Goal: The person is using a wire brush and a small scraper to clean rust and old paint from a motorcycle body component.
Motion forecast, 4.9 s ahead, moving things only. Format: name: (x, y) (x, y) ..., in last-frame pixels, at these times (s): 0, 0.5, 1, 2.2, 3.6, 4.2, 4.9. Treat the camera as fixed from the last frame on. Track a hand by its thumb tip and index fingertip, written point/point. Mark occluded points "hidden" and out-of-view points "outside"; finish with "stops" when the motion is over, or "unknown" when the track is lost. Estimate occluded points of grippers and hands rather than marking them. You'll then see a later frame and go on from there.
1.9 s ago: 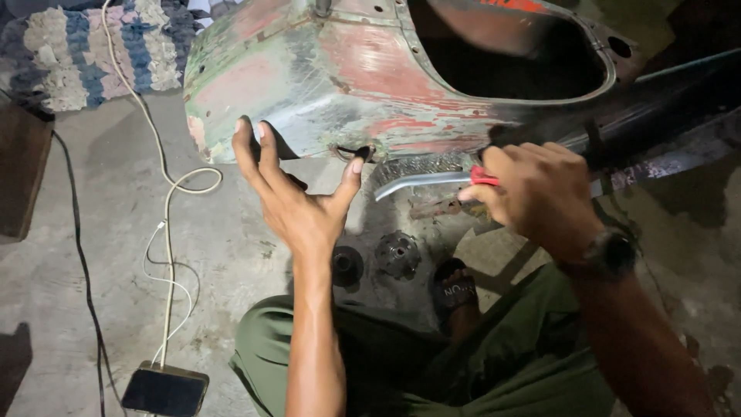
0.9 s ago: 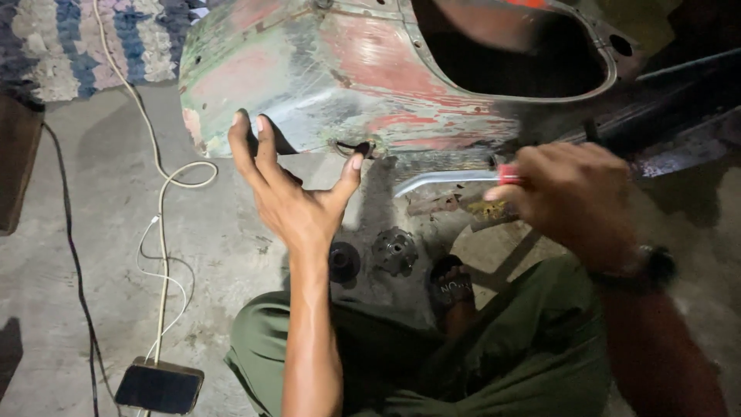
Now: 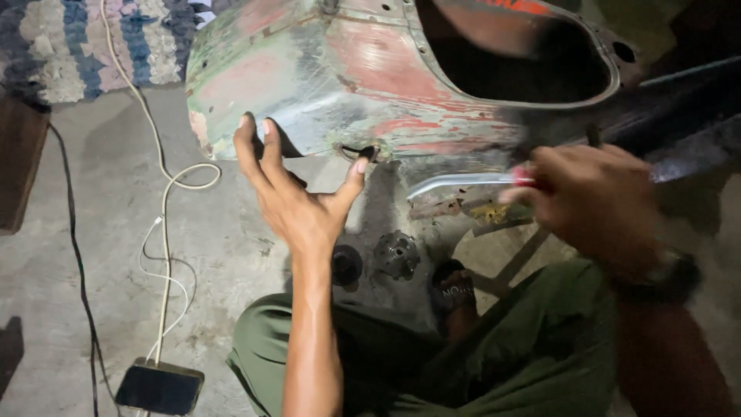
wire brush with red handle: (496, 180) (464, 217) (456, 202) (435, 185) (440, 185) (449, 189) (444, 181)
right hand: (504, 187)/(544, 182) (468, 230)/(499, 210) (465, 224)/(460, 227) (428, 196)/(424, 192) (436, 192)/(423, 203) (445, 197)/(432, 207) (436, 186)/(422, 195)

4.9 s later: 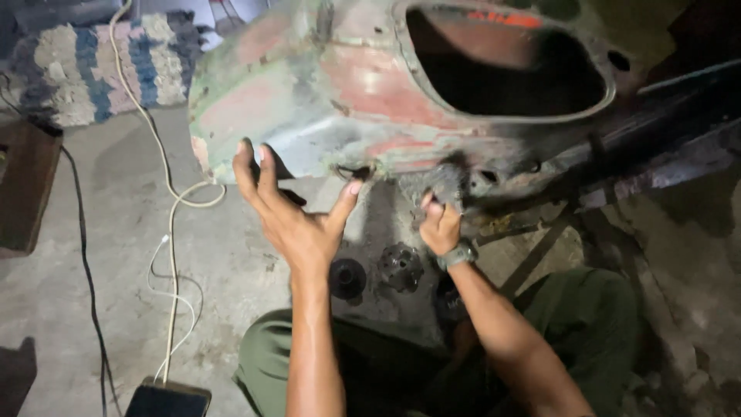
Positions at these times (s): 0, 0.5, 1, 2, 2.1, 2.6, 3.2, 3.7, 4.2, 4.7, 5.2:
wire brush with red handle: (442, 193) (441, 194) (443, 194) (446, 192) (439, 205) (432, 210) (445, 203) (450, 203) (451, 199) (447, 196) (449, 191)
right hand: (435, 199)/(422, 208) (426, 201)/(427, 197) (436, 203)/(422, 209) (438, 198)/(427, 211) (438, 214)/(429, 223) (430, 221)/(425, 229) (440, 211)/(432, 217) (438, 210)/(427, 222) (444, 207)/(427, 218) (431, 201)/(421, 213) (432, 199)/(418, 200)

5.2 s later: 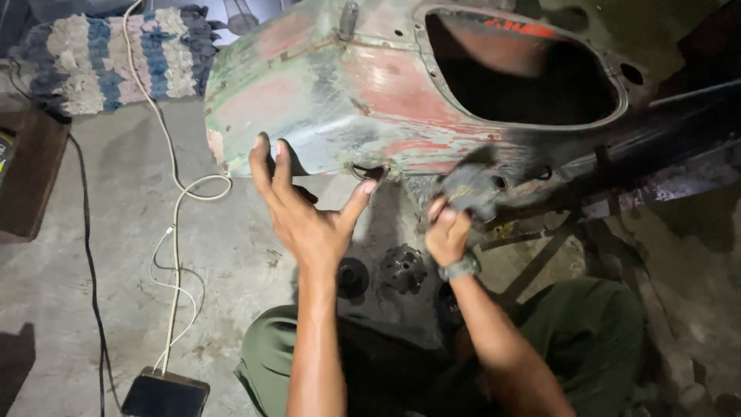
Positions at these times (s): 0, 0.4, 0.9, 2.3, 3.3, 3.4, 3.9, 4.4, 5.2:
wire brush with red handle: (459, 197) (440, 215) (441, 215) (429, 227) (408, 218) (410, 217) (419, 216) (422, 223) (415, 236)
left hand: (379, 178)/(280, 141) (377, 179)/(281, 141) (376, 181)/(281, 143) (377, 176)/(287, 138) (377, 164)/(307, 133) (380, 162)/(309, 130) (368, 173)/(311, 124) (358, 174)/(291, 118) (398, 182)/(310, 121)
right hand: (441, 204)/(426, 205) (434, 221)/(423, 228) (439, 227)/(427, 234) (430, 241)/(420, 253) (409, 229)/(403, 245) (410, 230)/(404, 246) (421, 229)/(416, 249) (423, 240)/(409, 261) (414, 247)/(399, 261)

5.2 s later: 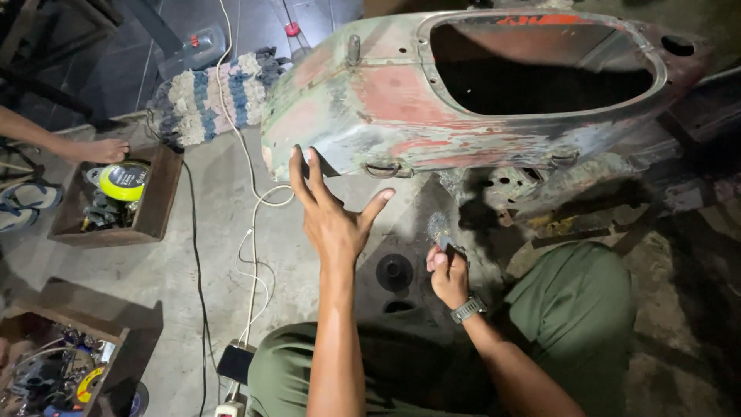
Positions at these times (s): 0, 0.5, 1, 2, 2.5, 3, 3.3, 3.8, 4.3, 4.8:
wire brush with red handle: (442, 240) (447, 235) (446, 233) (435, 221) (439, 222) (439, 215) (440, 211) (443, 219) (439, 218) (437, 218)
left hand: (396, 191)/(309, 148) (375, 176)/(307, 149) (375, 176)/(306, 149) (384, 176)/(304, 146) (382, 179)/(303, 146) stops
right hand: (439, 250)/(428, 264) (440, 246)/(428, 261) (440, 244)/(427, 258) (432, 230)/(426, 235) (429, 228)/(432, 231) (427, 219)/(437, 219) (438, 227)/(429, 229) (434, 234)/(438, 232) (433, 231)/(428, 242) (433, 232)/(427, 245)

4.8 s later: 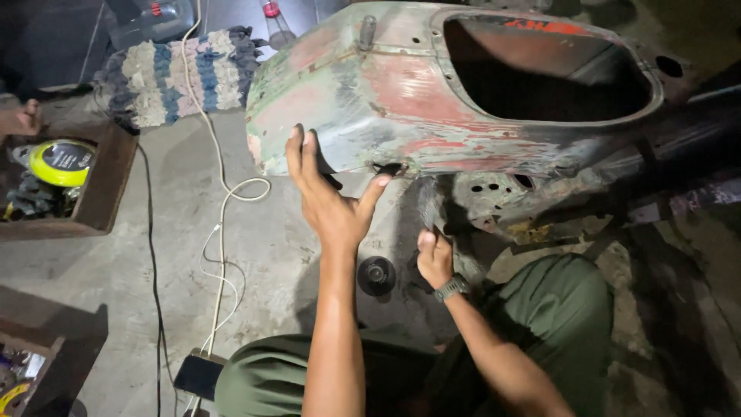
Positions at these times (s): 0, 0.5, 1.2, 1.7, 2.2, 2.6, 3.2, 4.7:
wire brush with red handle: (430, 218) (426, 217) (435, 200) (439, 200) (431, 211) (424, 227) (412, 228) (433, 217)
right hand: (427, 232)/(418, 244) (427, 230)/(421, 243) (427, 216)/(415, 220) (430, 217)/(419, 214) (417, 215)/(415, 224) (423, 239)/(420, 247) (413, 235)/(412, 251) (430, 230)/(421, 247)

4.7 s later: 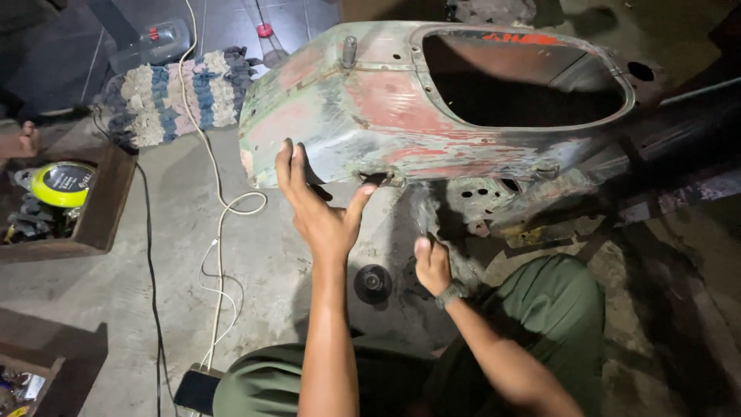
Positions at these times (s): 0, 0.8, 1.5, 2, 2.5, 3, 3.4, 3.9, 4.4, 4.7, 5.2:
wire brush with red handle: (426, 225) (442, 203) (425, 215) (424, 218) (421, 215) (424, 208) (460, 204) (443, 210) (445, 214) (404, 220) (402, 220)
right hand: (423, 238)/(416, 255) (429, 210)/(415, 222) (421, 227)/(415, 241) (421, 231)/(413, 247) (416, 226)/(404, 239) (404, 215)/(406, 218) (450, 209)/(414, 216) (423, 215)/(408, 222) (439, 218)/(409, 231) (405, 232)/(390, 249) (399, 233)/(385, 249)

